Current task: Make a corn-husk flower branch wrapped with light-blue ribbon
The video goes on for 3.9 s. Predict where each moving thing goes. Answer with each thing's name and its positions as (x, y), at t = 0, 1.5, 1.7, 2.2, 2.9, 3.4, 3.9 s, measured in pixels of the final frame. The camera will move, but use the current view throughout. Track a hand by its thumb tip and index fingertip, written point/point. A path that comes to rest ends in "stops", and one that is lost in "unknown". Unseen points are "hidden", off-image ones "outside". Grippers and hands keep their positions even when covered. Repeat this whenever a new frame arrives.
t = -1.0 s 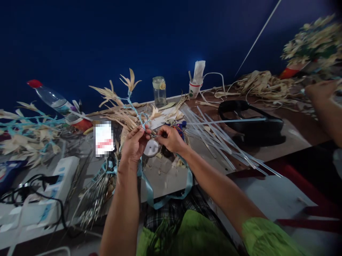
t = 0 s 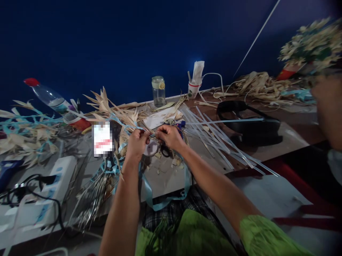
corn-husk flower branch: (119, 119) (122, 120) (121, 119) (127, 119) (128, 119) (121, 119) (120, 121)
long light-blue ribbon: (168, 201) (171, 210) (177, 202) (174, 199) (173, 199) (170, 199) (169, 202)
black-handled scissors: (165, 150) (165, 150) (165, 150) hidden hidden (171, 140) (179, 159)
left hand: (150, 131)/(150, 135) (150, 133)/(148, 132) (148, 133)/(147, 132) (154, 138)/(154, 137) (155, 136)/(154, 135) (150, 132)/(149, 130) (150, 131)/(148, 132)
right hand: (155, 133)/(158, 135) (193, 174)/(190, 169) (208, 174)/(204, 171) (166, 145)/(167, 145) (164, 147)/(166, 143) (170, 137)/(168, 132) (184, 158)/(173, 159)

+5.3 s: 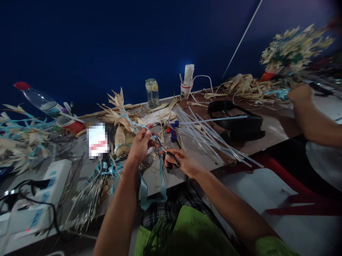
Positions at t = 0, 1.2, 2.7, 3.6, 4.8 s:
corn-husk flower branch: (127, 118) (124, 117) (124, 117) (139, 108) (127, 118)
left hand: (152, 130)/(153, 126) (151, 131)/(151, 122) (159, 139)/(155, 142) (158, 139)/(155, 141) (151, 132)/(151, 133)

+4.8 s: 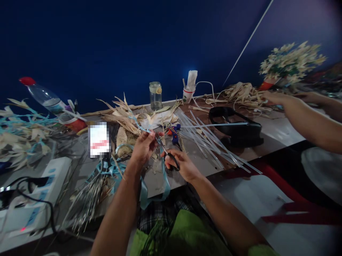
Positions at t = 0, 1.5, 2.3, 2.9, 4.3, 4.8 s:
corn-husk flower branch: (132, 119) (132, 123) (132, 126) (131, 127) (130, 127) (126, 126)
black-handled scissors: (167, 154) (175, 156) (175, 153) (175, 157) (174, 163) (200, 164)
left hand: (155, 133)/(154, 135) (158, 142)/(162, 137) (154, 135)/(153, 132) (152, 135)/(150, 134) (151, 136)/(148, 135) (149, 135)/(145, 133)
right hand: (166, 157)/(162, 158) (182, 156)/(171, 158) (179, 155)/(170, 157) (176, 159)/(168, 159) (184, 163)/(170, 167) (204, 171)/(195, 165)

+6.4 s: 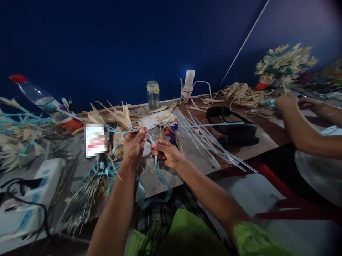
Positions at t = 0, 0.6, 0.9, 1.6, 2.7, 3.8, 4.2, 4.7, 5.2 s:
corn-husk flower branch: (119, 128) (116, 128) (120, 126) (124, 126) (126, 127) (132, 122) (128, 125) (127, 127) (127, 128)
left hand: (147, 132)/(142, 130) (143, 131)/(139, 131) (146, 132)/(143, 131) (152, 136)/(149, 133) (159, 141)/(160, 140) (159, 138)/(158, 140) (161, 142)/(159, 141) (163, 148)/(159, 144) (164, 147)/(162, 145)
right hand: (153, 145)/(154, 148) (155, 151)/(157, 153) (156, 152)/(157, 155) (161, 150)/(157, 149) (161, 147)/(164, 151) (162, 148)/(164, 152) (165, 147)/(166, 150) (165, 143)/(168, 149) (167, 141)/(168, 146)

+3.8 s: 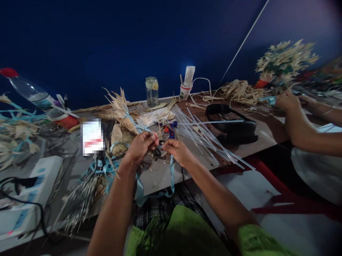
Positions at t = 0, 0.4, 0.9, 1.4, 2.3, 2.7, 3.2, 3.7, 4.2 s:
corn-husk flower branch: (130, 119) (125, 122) (124, 124) (124, 125) (126, 124) (128, 121) (126, 127) (126, 126) (128, 122)
left hand: (157, 136)/(156, 138) (160, 140)/(157, 139) (162, 146)/(157, 142) (162, 145)/(161, 142) (162, 143)/(161, 141) (164, 145)/(162, 144) (164, 147)/(163, 146) (163, 144)/(160, 144) (164, 141)/(159, 140)
right hand: (161, 145)/(163, 150) (164, 144)/(165, 148) (164, 140)/(167, 147) (166, 138)/(167, 144) (165, 144)/(165, 143) (167, 139)/(171, 147) (166, 137)/(172, 147) (166, 145)/(165, 145) (166, 146)/(164, 145)

